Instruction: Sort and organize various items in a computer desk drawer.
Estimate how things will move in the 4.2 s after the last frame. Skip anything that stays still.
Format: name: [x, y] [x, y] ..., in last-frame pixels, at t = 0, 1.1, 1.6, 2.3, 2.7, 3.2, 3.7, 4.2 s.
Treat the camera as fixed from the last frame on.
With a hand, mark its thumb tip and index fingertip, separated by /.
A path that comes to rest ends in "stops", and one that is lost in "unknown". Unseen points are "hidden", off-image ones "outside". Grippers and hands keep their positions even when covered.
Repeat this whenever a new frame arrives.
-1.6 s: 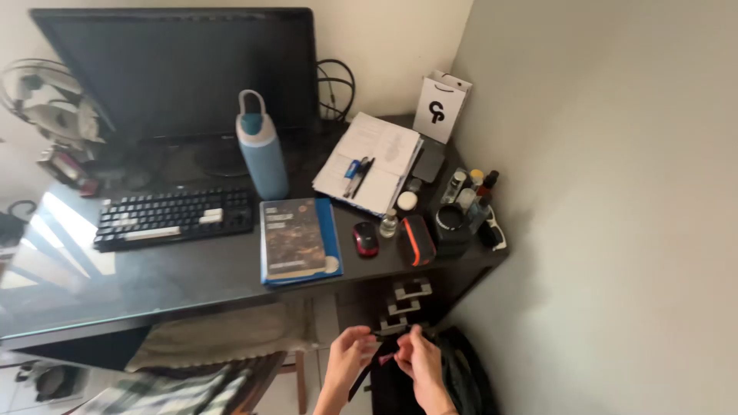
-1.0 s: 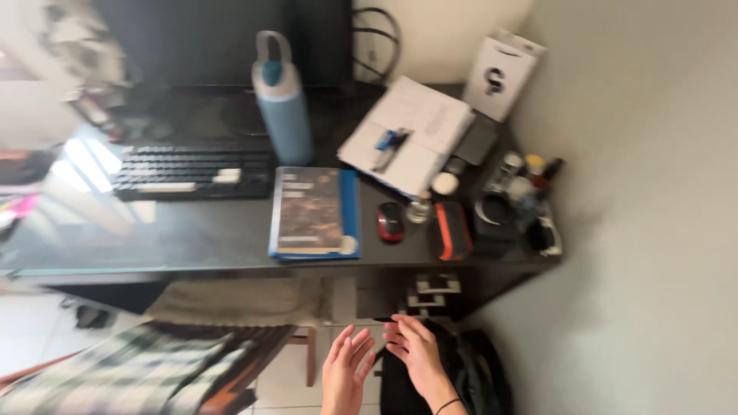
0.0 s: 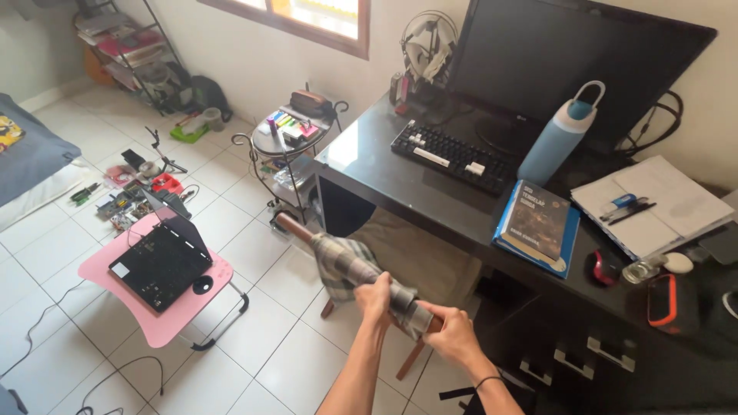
wooden chair with beige cushion and plaid cloth: [392, 274] [330, 377] [365, 311] stops
wooden desk drawer with lock: [611, 349] [611, 349] [611, 349] [611, 349] [610, 357] [587, 356] [572, 369] [569, 378]
left hand: [387, 278]/[382, 289] [289, 413]/[232, 406] outside/[531, 409] [577, 370]/[600, 352] [585, 368]/[613, 349] [571, 367]/[595, 354] [568, 384]/[572, 380] [557, 408]/[579, 402]
right hand: [423, 335]/[418, 302] outside outside [625, 390]/[621, 375] [605, 383]/[613, 364] [618, 371]/[626, 355] [608, 387]/[604, 377] [606, 405]/[605, 400]

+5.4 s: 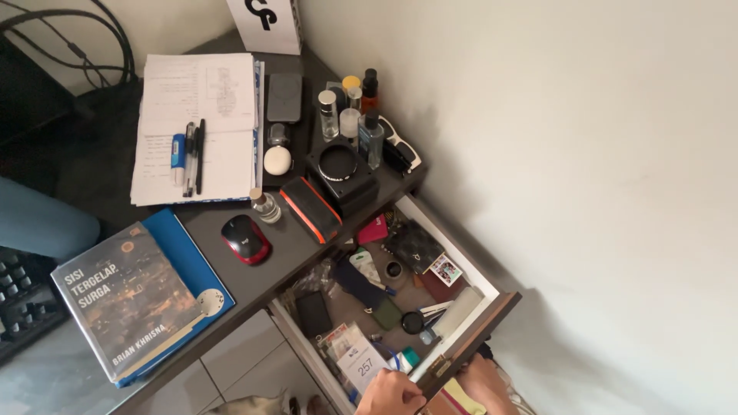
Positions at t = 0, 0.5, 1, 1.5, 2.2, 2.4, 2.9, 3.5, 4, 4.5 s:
wooden desk drawer with lock: [386, 305] [401, 273] stops
stacked black boxes with wristband: [343, 175] [343, 175] [343, 175] [343, 175] [343, 175] [343, 175] [343, 175] [360, 175] [360, 166] [359, 160]
left hand: [418, 401]/[415, 396] [416, 321]/[404, 336] [410, 230]/[404, 228] [423, 192]/[399, 188] [424, 214]/[421, 218] [422, 183]/[418, 197] [380, 194]/[325, 110] [365, 192]/[334, 127] [375, 187]/[340, 120] [375, 187]/[333, 115]
right hand: [456, 366]/[460, 359] [482, 301]/[482, 315] [421, 168]/[428, 170] [421, 159]/[426, 165] [438, 147]/[443, 160] [450, 141]/[445, 150] [417, 140]/[420, 141] [389, 196]/[390, 171] stops

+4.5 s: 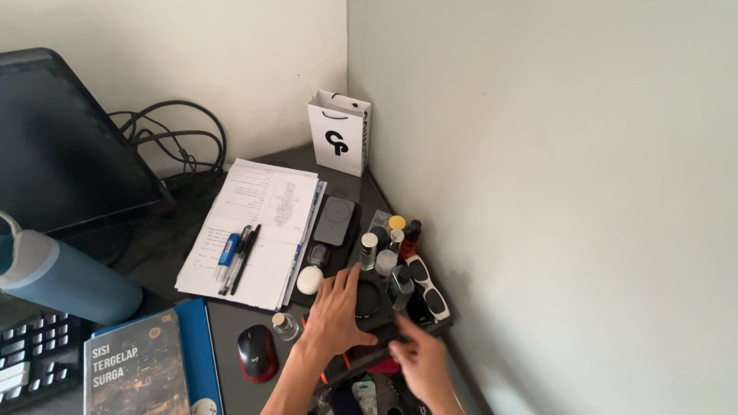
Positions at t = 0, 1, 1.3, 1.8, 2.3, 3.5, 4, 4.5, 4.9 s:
black and orange speaker: [331, 363] [313, 355] [310, 357] [304, 359] [299, 367] [297, 372] [301, 362] stops
small clear glass perfume bottle: [285, 326] [285, 326] [285, 326] [285, 326] [285, 326] [285, 326] [289, 324] [366, 353] [427, 340]
left hand: [373, 343]/[353, 264] [328, 379]/[305, 363] [325, 382]/[299, 366] [314, 387]/[283, 365] [287, 400]/[266, 363] [278, 400]/[252, 351] [290, 342]/[281, 313] [357, 378]/[359, 333] [377, 375]/[371, 343]
right hand: [392, 346]/[397, 316] [309, 400]/[331, 360] [301, 398]/[331, 362] [302, 406]/[323, 376] outside/[308, 393] [346, 368]/[398, 339] [334, 386]/[353, 373] [363, 378]/[380, 345] [423, 347]/[433, 328]

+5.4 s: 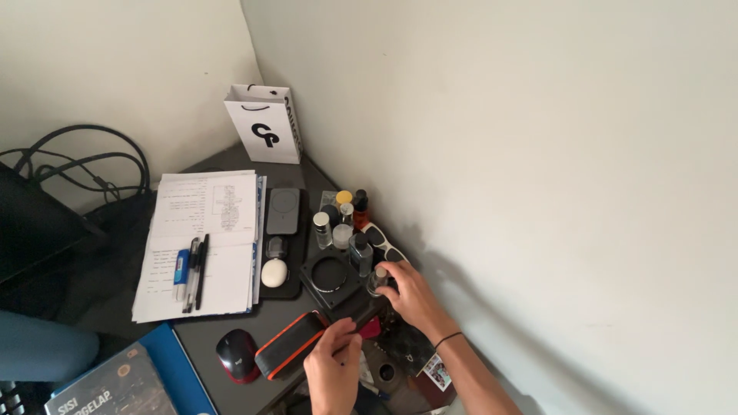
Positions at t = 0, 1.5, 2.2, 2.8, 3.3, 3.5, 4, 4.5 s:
left hand: [356, 337]/[348, 321] [255, 362]/[218, 354] [280, 386]/[283, 374] [365, 389]/[363, 375] [368, 386]/[370, 366] [361, 399]/[366, 382] [353, 401]/[357, 387] outside
right hand: [377, 290]/[380, 267] [269, 381]/[318, 313] [361, 361]/[371, 342] [437, 388]/[429, 376] [420, 413]/[427, 400] [424, 407]/[427, 395] outside outside

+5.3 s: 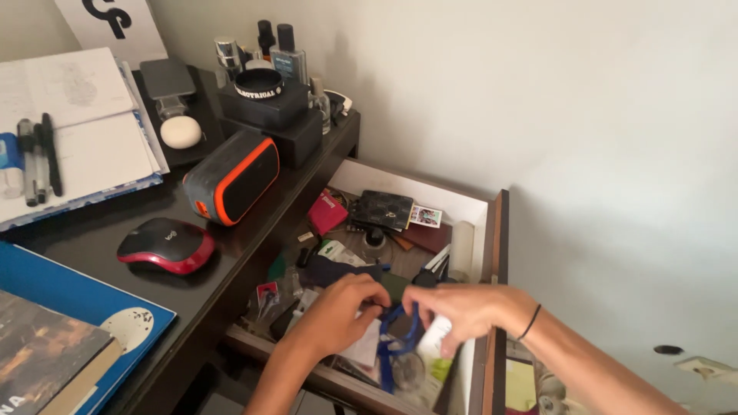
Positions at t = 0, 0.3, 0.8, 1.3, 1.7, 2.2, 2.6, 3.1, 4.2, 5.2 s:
white and green Himalaya tube: [436, 348] [424, 309] [453, 272] [429, 257] [416, 241] [497, 201] [465, 250] [459, 291] [458, 347] [452, 344]
257 badge with blue lanyard: [360, 341] [321, 308] [307, 296] [327, 299] stops
silver nail clipper: [438, 259] [438, 259] [438, 259] [438, 259] [438, 259] [438, 259] [438, 259] [438, 259] [438, 259] [455, 249]
left hand: [376, 310]/[381, 300] [413, 336]/[407, 291] [386, 318]/[387, 307] [388, 284]/[402, 254] [389, 251]/[389, 229] [427, 243]/[427, 237] [426, 285]/[434, 271] [395, 349]/[410, 333] [465, 332]/[460, 298] [458, 279]/[447, 246]
right hand: [451, 359]/[414, 315] [422, 322]/[405, 271] [460, 218]/[466, 201] [451, 221]/[462, 220] [446, 234]/[458, 230] [490, 214]/[490, 200] [464, 247]/[465, 227] [451, 272]/[454, 244] [483, 297]/[477, 294] [479, 228]/[469, 222]

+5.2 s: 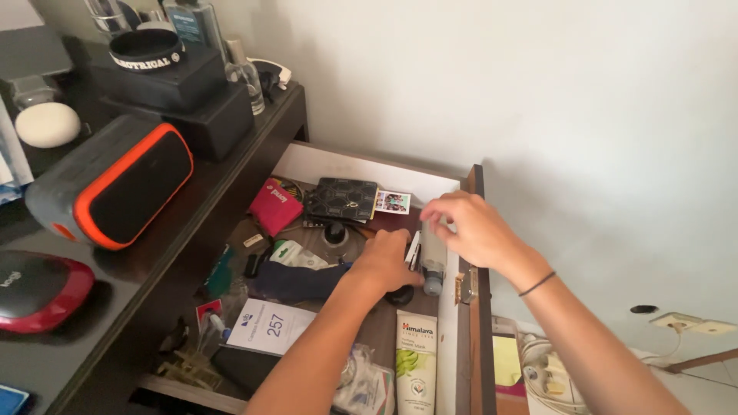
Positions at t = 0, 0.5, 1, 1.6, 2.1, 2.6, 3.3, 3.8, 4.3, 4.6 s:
black patterned wallet with photo strip: [345, 199] [345, 199] [346, 200] [351, 197] [346, 186] [384, 184] [408, 156] [412, 154] stops
maroon flat wallet: [394, 221] [394, 221] [394, 221] [394, 221] [394, 221] [394, 221] [391, 222] [382, 214] stops
left hand: [419, 284]/[406, 246] [386, 253]/[389, 241] [337, 198]/[314, 184] [343, 195]/[316, 184] [324, 176]/[322, 177] [342, 172]/[353, 181] [372, 215]/[350, 207] [403, 231]/[355, 189] [392, 239]/[356, 180] [397, 228]/[354, 181]
right hand: [437, 226]/[426, 219] [424, 255]/[425, 233] [391, 198]/[390, 191] [413, 199]/[411, 191] [414, 150]/[412, 168] [412, 179]/[423, 160] [433, 161]/[462, 134] [441, 159]/[464, 133] [442, 162]/[467, 137] [442, 163]/[469, 138]

